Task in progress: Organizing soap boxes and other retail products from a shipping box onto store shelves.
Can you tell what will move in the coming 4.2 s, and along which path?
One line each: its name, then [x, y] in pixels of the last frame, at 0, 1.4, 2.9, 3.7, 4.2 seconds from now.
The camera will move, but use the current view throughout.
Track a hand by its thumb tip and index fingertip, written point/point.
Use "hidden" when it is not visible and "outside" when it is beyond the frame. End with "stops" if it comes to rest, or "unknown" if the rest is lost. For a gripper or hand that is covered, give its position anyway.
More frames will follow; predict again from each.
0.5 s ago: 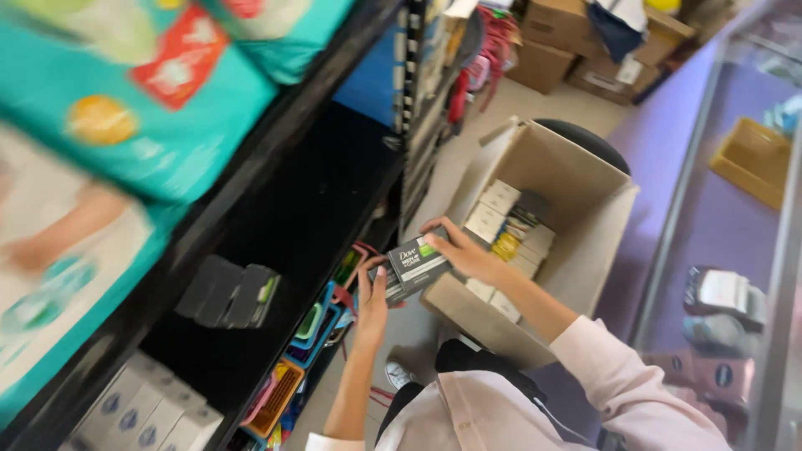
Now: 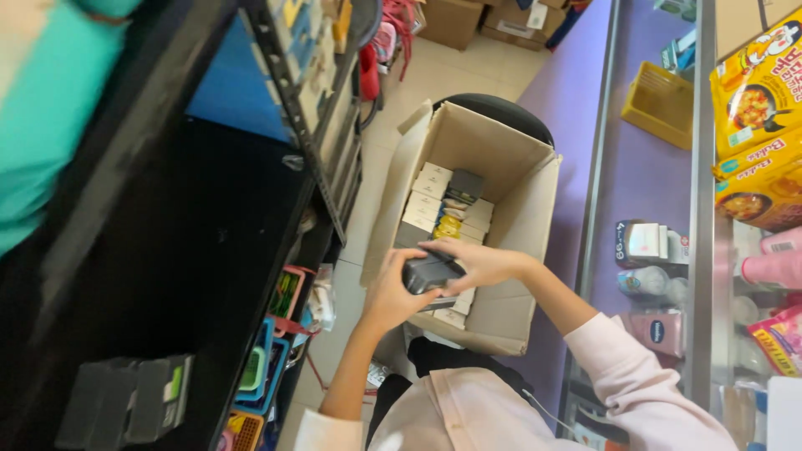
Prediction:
bunch of dark gray Dove soap boxes: [430, 273] [458, 209] stops
bunch of dark gray Dove soap boxes: [148, 400] [148, 400] [148, 400] [151, 388] [175, 393]
left hand: [435, 287]/[417, 251] [407, 218]/[400, 206] [180, 422]/[138, 430] [192, 385]/[108, 416] [210, 388]/[128, 403]
right hand: [443, 294]/[420, 243] [464, 219]/[466, 199] [301, 324]/[290, 319] [203, 368]/[128, 342] [216, 376]/[148, 361]

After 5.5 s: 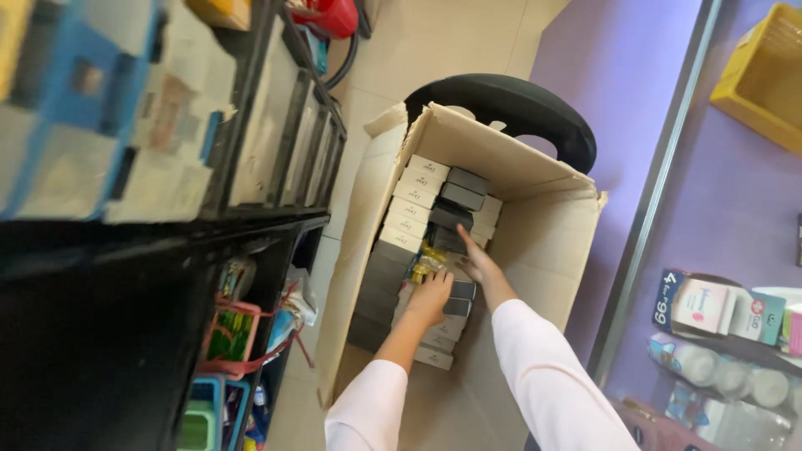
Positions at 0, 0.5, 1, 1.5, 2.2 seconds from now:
bunch of dark gray Dove soap boxes: [456, 296] [450, 268] [447, 249] [451, 246] [464, 274]
left hand: [445, 319]/[449, 280] [438, 265]/[448, 248] [431, 260]/[454, 235] [436, 252]/[445, 225] [483, 324]/[496, 308]
right hand: [463, 229]/[464, 234] [458, 216]/[448, 231] [470, 223]/[455, 233] [470, 234]/[461, 239] [474, 311]/[472, 301]

